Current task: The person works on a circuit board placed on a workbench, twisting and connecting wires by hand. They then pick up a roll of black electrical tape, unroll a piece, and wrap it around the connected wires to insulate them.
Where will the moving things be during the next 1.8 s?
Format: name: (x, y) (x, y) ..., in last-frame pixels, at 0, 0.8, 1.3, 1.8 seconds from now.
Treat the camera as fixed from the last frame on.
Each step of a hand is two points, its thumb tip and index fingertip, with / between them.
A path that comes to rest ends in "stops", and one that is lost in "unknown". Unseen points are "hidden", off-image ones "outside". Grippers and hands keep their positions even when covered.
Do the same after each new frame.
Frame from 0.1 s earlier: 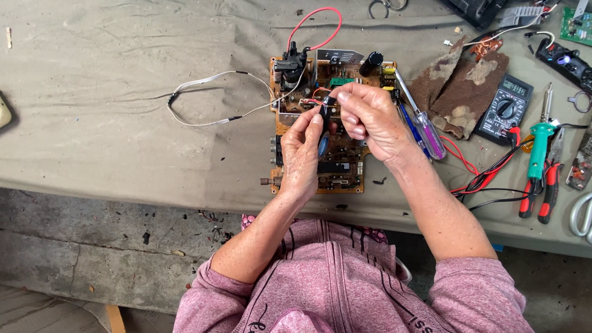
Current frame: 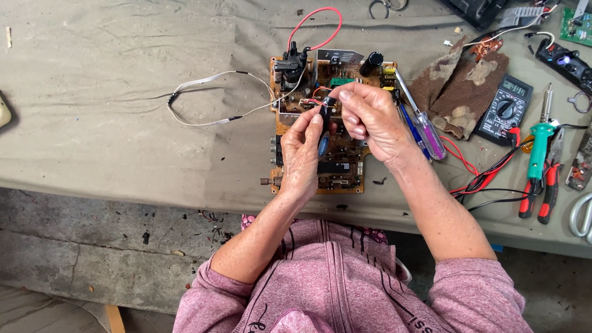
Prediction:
right hand: (340, 93)/(332, 95) (335, 107)/(337, 100) (330, 110)/(331, 102) (330, 113)/(327, 102)

